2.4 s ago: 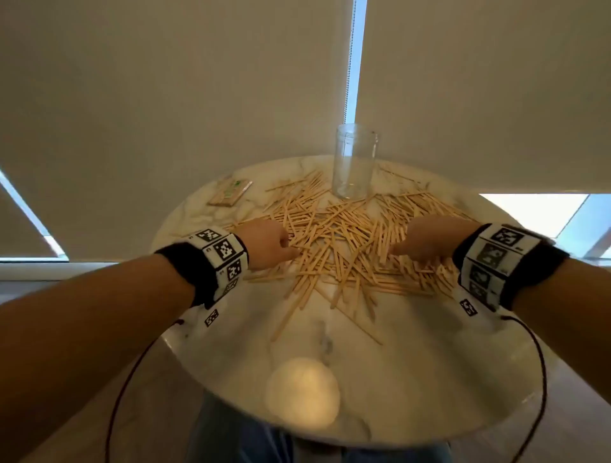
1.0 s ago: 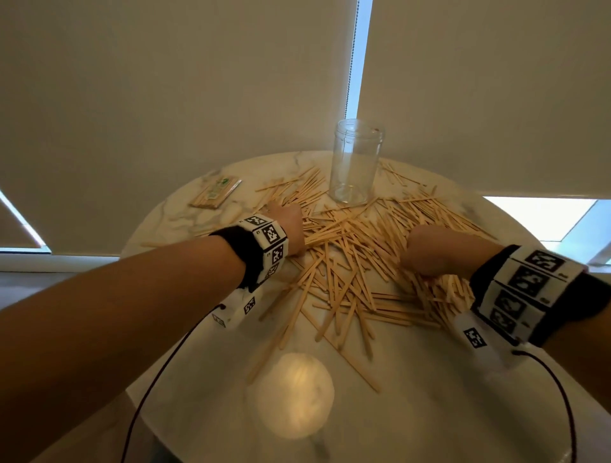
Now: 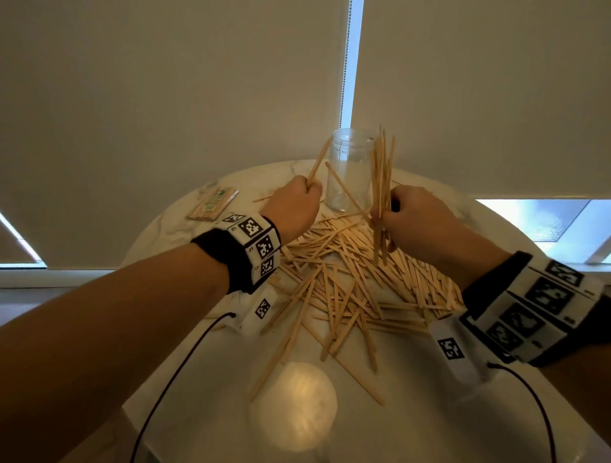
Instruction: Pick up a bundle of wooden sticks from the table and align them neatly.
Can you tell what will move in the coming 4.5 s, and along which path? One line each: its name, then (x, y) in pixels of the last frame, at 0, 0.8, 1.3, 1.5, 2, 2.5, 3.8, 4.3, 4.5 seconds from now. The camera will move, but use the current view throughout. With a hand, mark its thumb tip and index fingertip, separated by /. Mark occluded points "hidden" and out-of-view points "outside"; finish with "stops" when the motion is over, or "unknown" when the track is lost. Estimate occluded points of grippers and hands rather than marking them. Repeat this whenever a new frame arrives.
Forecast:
bundle of wooden sticks: (382, 196) (286, 170) (265, 154) (216, 130) (296, 168) (296, 184) (307, 174) (308, 174) (313, 174)
left hand: (321, 174)/(319, 192) (289, 143)/(296, 157) (257, 116)/(270, 132) (209, 92)/(224, 111) (310, 144)/(314, 162) (306, 152)/(323, 185) (310, 143)/(312, 161) (309, 155)/(319, 162) (324, 162)/(340, 174)
right hand: (373, 203)/(371, 211) (274, 243)/(302, 210) (295, 218)/(296, 231) (316, 217)/(314, 229) (319, 195)/(320, 211) (331, 153)/(328, 176) (309, 226)/(315, 231) (310, 204)/(312, 205) (319, 199)/(333, 225)

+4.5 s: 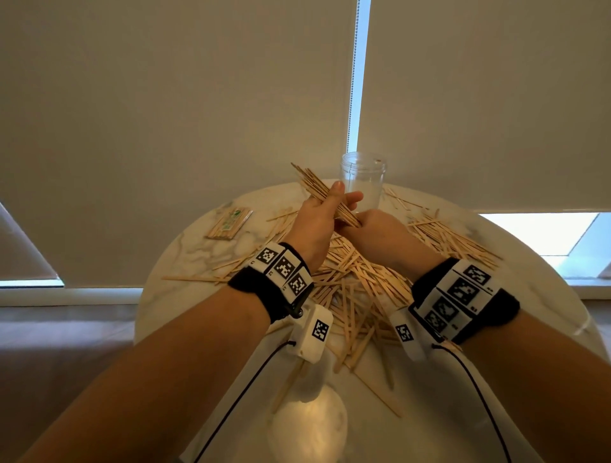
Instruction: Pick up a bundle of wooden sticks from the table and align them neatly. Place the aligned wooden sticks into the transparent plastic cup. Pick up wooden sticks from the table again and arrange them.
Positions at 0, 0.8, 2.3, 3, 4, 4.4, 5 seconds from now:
bundle of wooden sticks: (327, 196) (359, 235) (362, 187) (357, 196) stops
bundle of wooden sticks: hidden hidden hidden hidden hidden (403, 255) (368, 205)
left hand: (338, 186)/(353, 196) (362, 201)/(358, 228) (380, 174)/(348, 156) (315, 239)/(301, 234) (315, 280)/(290, 266) (316, 279)/(293, 268) (305, 211)/(306, 218)
right hand: (334, 219)/(347, 243) (368, 244)/(374, 246) (357, 163)/(358, 163) (342, 251)/(357, 243) (376, 286)/(396, 280) (395, 258)/(405, 263) (363, 210)/(361, 213)

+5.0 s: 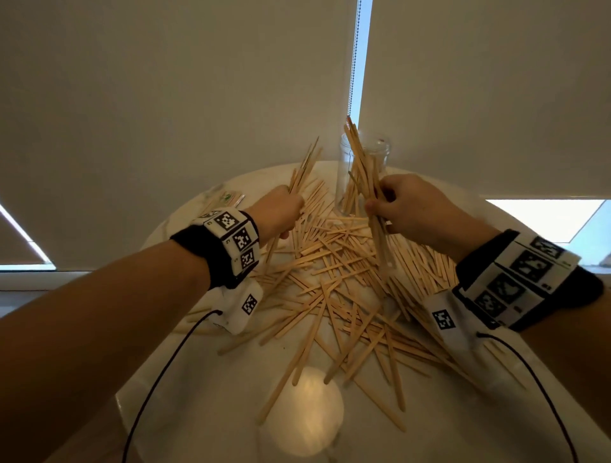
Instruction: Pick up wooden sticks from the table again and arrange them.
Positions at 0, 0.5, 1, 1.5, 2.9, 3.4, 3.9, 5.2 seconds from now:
bundle of wooden sticks: (370, 191) (306, 186) (275, 160) (222, 128) (241, 143) (309, 160) (300, 146) (349, 217)
left hand: (300, 196)/(301, 205) (309, 164)/(320, 185) (281, 133)/(285, 147) (221, 109)/(234, 119) (249, 112)/(257, 135) (321, 151)/(326, 174) (324, 138)/(314, 162) (368, 229)/(356, 237)
right hand: (365, 196)/(363, 199) (314, 206)/(316, 197) (304, 218)/(312, 236) (349, 233)/(352, 245) (362, 214)/(357, 227) (314, 230)/(330, 235) (312, 242)/(315, 249) (360, 208)/(362, 219)

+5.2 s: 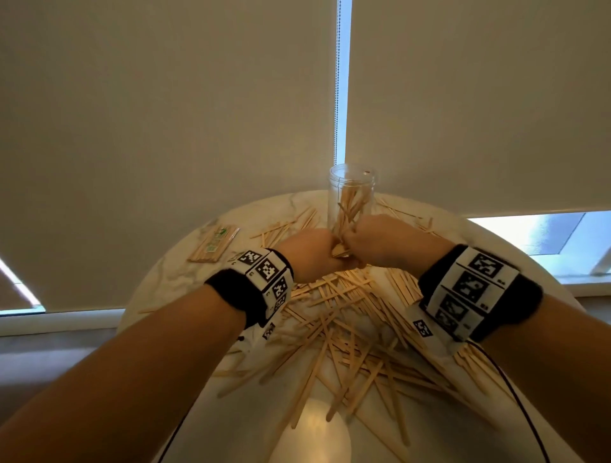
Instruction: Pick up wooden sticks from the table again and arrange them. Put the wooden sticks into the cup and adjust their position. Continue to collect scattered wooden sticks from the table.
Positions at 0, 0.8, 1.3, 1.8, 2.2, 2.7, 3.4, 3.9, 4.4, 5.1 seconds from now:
bundle of wooden sticks: (340, 249) (336, 231) (327, 244) (332, 226) (370, 147) (346, 192) (354, 214) stops
left hand: (360, 259)/(348, 268) (289, 182)/(309, 213) (334, 219)/(327, 234) (327, 184)/(322, 228) (333, 178)/(321, 181) (366, 205)/(343, 183) (360, 217)/(326, 197) (296, 285)/(258, 288) (306, 330)/(291, 303) (311, 265)/(310, 273)
right hand: (350, 239)/(353, 249) (367, 209)/(386, 241) (337, 216)/(348, 250) (344, 197)/(356, 230) (390, 122)/(402, 150) (339, 179)/(353, 177) (363, 152)/(367, 165) (428, 283)/(483, 296) (419, 316)/(444, 320) (432, 286)/(442, 297)

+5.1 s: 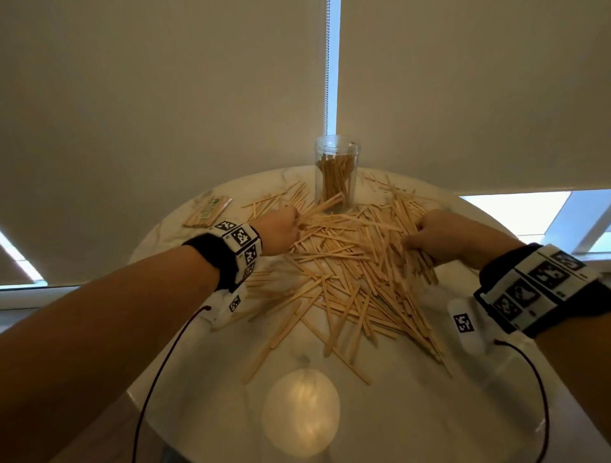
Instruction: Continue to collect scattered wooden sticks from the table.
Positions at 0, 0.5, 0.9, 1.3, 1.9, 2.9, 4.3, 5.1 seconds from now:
bundle of wooden sticks: (412, 239) (333, 221) (291, 206) (314, 205) (317, 198) (296, 198) (309, 188) (315, 206)
left hand: (295, 225)/(295, 233) (343, 178)/(330, 224) (304, 203)/(307, 208) (336, 197)/(335, 206) (340, 164)/(339, 179) (320, 153)/(319, 181) (258, 124)/(271, 145) (303, 170)/(298, 192)
right hand: (403, 241)/(412, 250) (332, 224)/(332, 236) (309, 226)/(315, 229) (316, 158)/(323, 151) (313, 117)/(322, 119) (310, 196)/(312, 205) (324, 211)/(335, 223) (320, 213)/(333, 210)

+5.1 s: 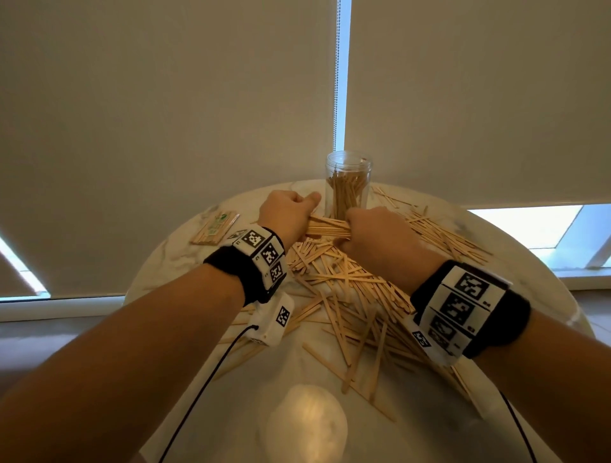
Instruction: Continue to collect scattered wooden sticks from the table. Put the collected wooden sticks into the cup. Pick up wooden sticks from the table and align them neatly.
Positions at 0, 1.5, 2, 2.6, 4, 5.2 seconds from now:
bundle of wooden sticks: (329, 227) (373, 130) (345, 178) (347, 185) (347, 200) (347, 200)
bundle of wooden sticks: hidden hidden hidden hidden (393, 290) (390, 232)
left hand: (316, 189)/(311, 212) (335, 188)/(312, 174) (358, 188)/(338, 162) (366, 183)/(333, 159) (294, 307)/(291, 295) (337, 208)/(316, 233)
right hand: (335, 234)/(348, 231) (370, 116)/(400, 133) (334, 169)/(351, 164) (344, 159)/(345, 159) (365, 291)/(405, 295) (385, 238)/(386, 244)

